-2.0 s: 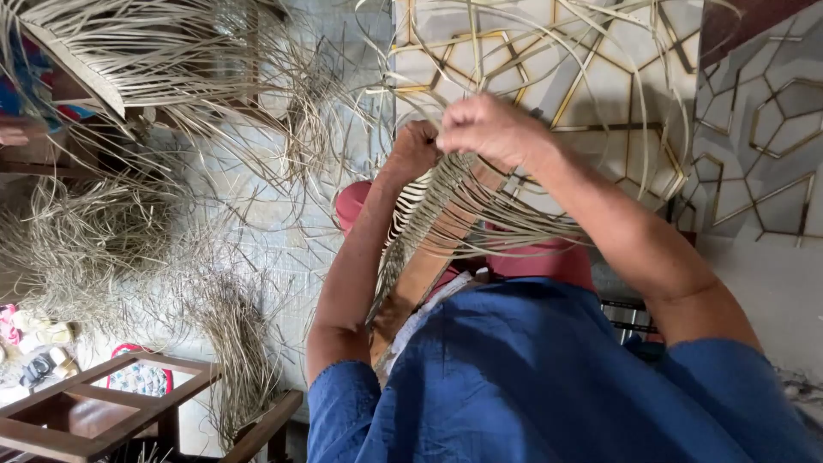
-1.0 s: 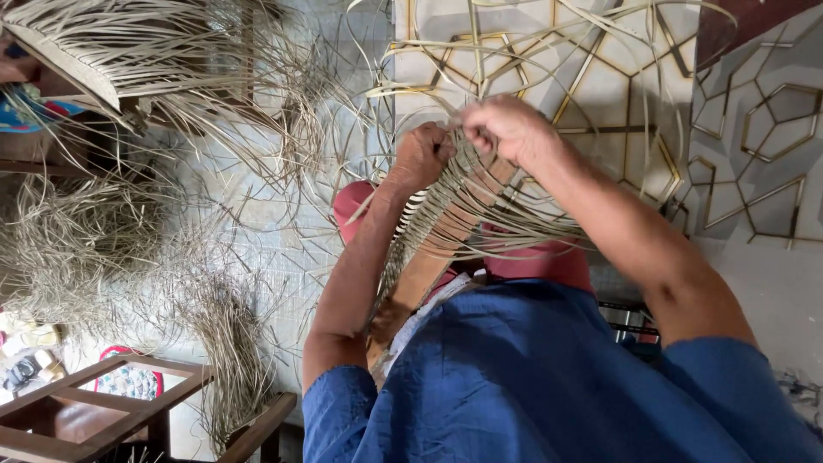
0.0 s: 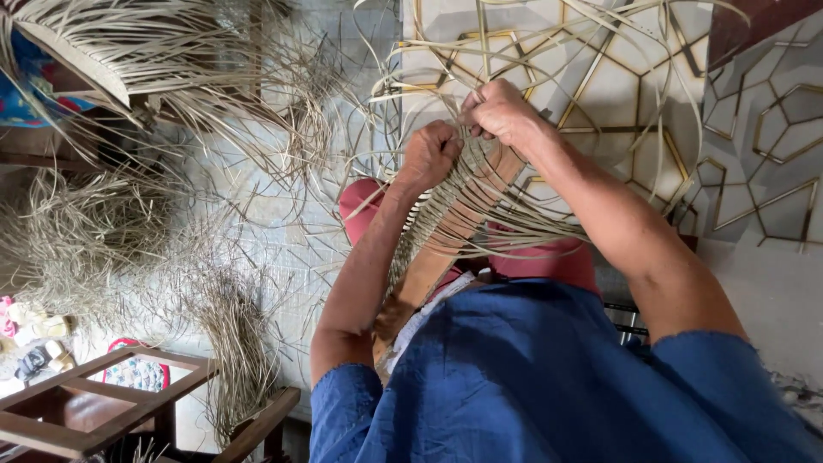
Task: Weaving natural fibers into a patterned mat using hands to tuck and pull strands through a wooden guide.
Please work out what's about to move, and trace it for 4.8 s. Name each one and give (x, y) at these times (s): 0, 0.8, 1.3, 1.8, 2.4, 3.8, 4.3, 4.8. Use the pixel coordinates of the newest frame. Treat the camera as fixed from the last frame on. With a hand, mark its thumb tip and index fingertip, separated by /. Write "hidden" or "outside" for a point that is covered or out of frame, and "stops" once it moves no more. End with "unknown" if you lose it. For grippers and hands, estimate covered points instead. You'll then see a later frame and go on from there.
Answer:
left hand: (455, 142)/(448, 153) (459, 141)/(457, 155) (461, 138)/(452, 148) (464, 137)/(454, 147) (468, 139)/(448, 150) (471, 144)/(458, 149) (471, 134)/(453, 145) (477, 136)/(461, 148)
right hand: (461, 120)/(461, 116) (469, 163)/(486, 164) (465, 153)/(477, 150) (471, 152)/(480, 151) (473, 121)/(475, 116) (478, 103)/(488, 110) (495, 116)/(491, 124) (481, 112)/(484, 110)

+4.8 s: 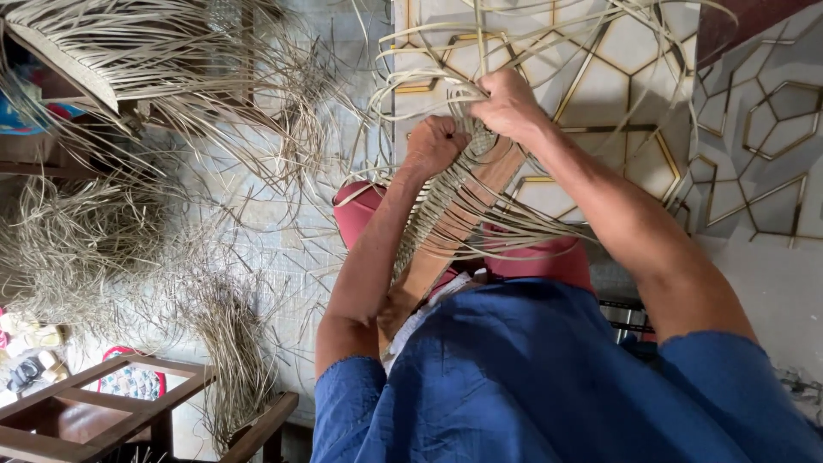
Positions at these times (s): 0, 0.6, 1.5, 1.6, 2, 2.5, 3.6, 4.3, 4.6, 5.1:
left hand: (468, 136)/(453, 147) (476, 139)/(471, 143) (480, 134)/(468, 145) (467, 116)/(465, 124) outside (471, 130)/(452, 159) (479, 138)/(473, 118) (477, 121)/(476, 115) (475, 118)/(474, 115) (476, 128)/(473, 114)
right hand: (472, 112)/(474, 110) (627, 102)/(643, 94) (511, 206)/(520, 195) (518, 215)/(526, 215) (555, 221)/(586, 252) (501, 130)/(501, 135) (483, 117)/(487, 114) (476, 97)/(478, 100) (486, 113)/(489, 121) (489, 115)/(484, 114)

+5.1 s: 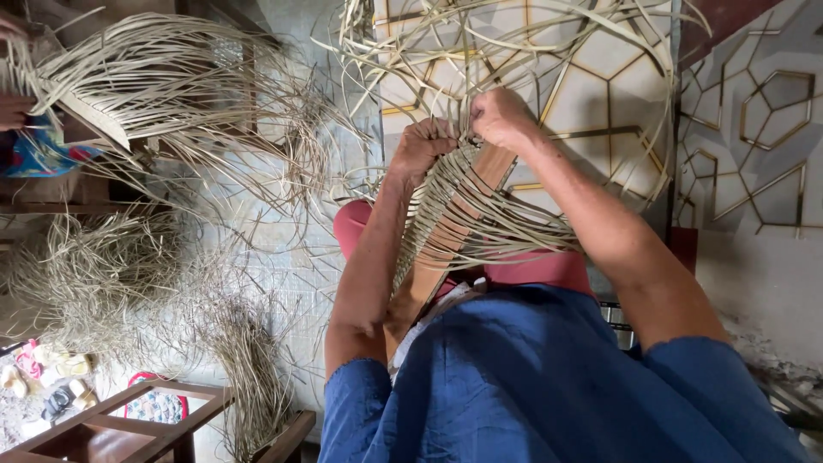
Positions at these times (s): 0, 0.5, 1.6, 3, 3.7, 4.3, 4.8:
single palm fiber strand: hidden hidden hidden hidden hidden (417, 170) (414, 208)
left hand: (462, 142)/(458, 130) (468, 141)/(459, 131) (466, 142)/(456, 143) (447, 134)/(434, 134) (461, 143)/(465, 139) (398, 205)/(391, 205) (368, 274)/(395, 253)
right hand: (475, 129)/(471, 128) (469, 134)/(476, 130) (481, 128)/(482, 124) (464, 149)/(467, 136) (467, 148)/(476, 138) (464, 152)/(469, 143) (466, 155)/(467, 141)

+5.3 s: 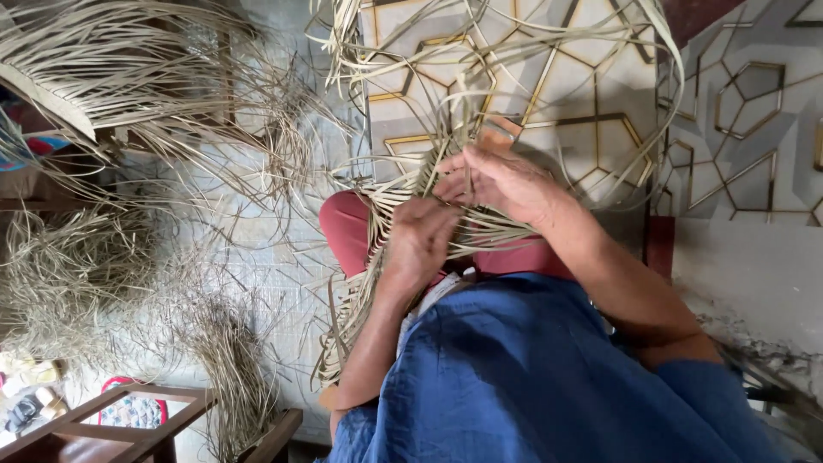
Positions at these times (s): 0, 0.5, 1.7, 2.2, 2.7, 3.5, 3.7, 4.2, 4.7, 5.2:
single palm fiber strand: (457, 193) (444, 202) (677, 125) (441, 228) (544, 98) (451, 86) (447, 82) (451, 80) hidden hidden
left hand: (461, 216)/(467, 214) (438, 201)/(425, 198) (349, 289)/(363, 296) (440, 238)/(441, 241) (330, 268)/(349, 274) (425, 147)/(425, 147) (418, 151)/(425, 142) (433, 146)/(425, 152) (428, 151)/(433, 149) (429, 149)/(431, 144)
right hand: (467, 146)/(437, 169) (456, 170)/(439, 174) outside (437, 224)/(437, 216) (565, 104)/(552, 112) (446, 133)/(443, 124) (431, 126)/(426, 120) (426, 132)/(429, 125) (442, 128)/(463, 132) (429, 140)/(428, 126)

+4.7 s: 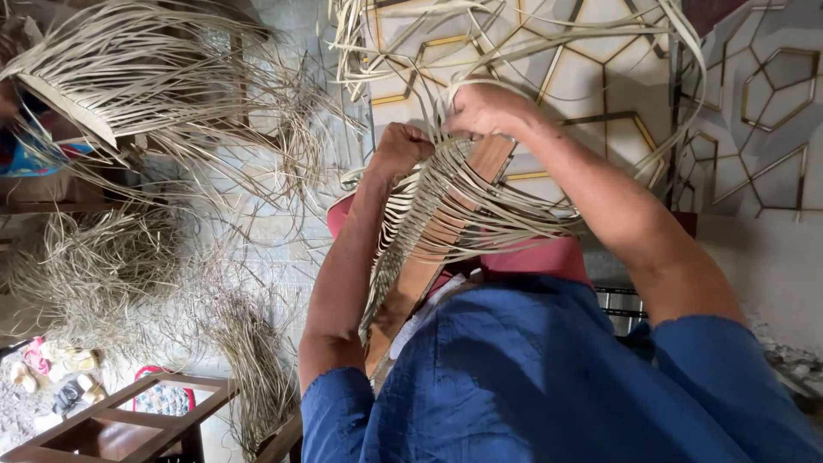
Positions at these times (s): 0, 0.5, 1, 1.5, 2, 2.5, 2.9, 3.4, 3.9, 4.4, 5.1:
left hand: (430, 154)/(434, 152) (431, 152)/(433, 147) (435, 147)/(431, 146) (435, 148)/(430, 159) (438, 147)/(431, 158) (440, 144)/(442, 146) (433, 145)/(432, 159) (437, 141)/(435, 153) (442, 143)/(436, 151) (446, 143)/(439, 152) (444, 150)/(435, 156)
right hand: (441, 132)/(461, 136) (430, 144)/(429, 129) (431, 132)/(432, 133) (426, 142)/(440, 147) (447, 162)/(454, 180) (451, 162)/(450, 166) (439, 115)/(431, 114) (437, 132)/(449, 130) (453, 163)/(467, 161) (457, 167)/(472, 160) (446, 91)/(451, 92)

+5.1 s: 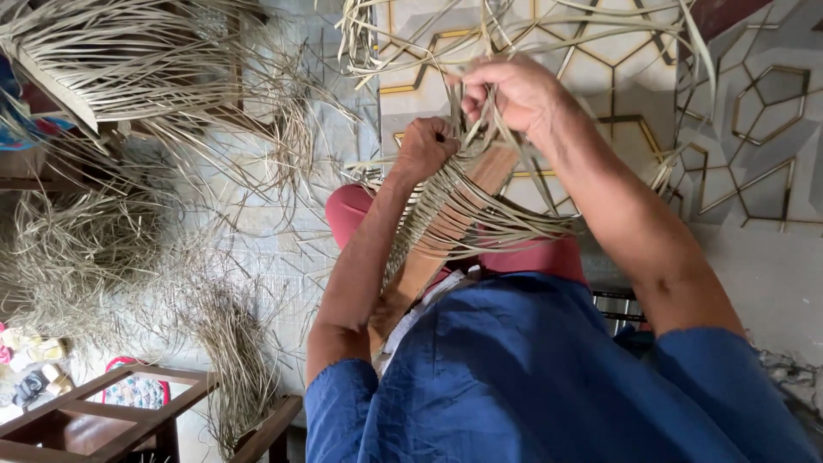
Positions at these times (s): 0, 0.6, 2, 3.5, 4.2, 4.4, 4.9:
woven palm fiber mat: (424, 206) (425, 205) (429, 204) (434, 198) (438, 201) (444, 198) (448, 196)
left hand: (452, 144)/(444, 149) (451, 136)/(440, 146) (467, 141)/(456, 147) (475, 128)/(461, 138) (472, 130)/(456, 116) (475, 128)/(466, 120) (487, 133)/(483, 127)
right hand: (465, 82)/(471, 83) (465, 108)/(485, 104) (471, 91)/(466, 93) (598, 102)/(591, 100) unknown

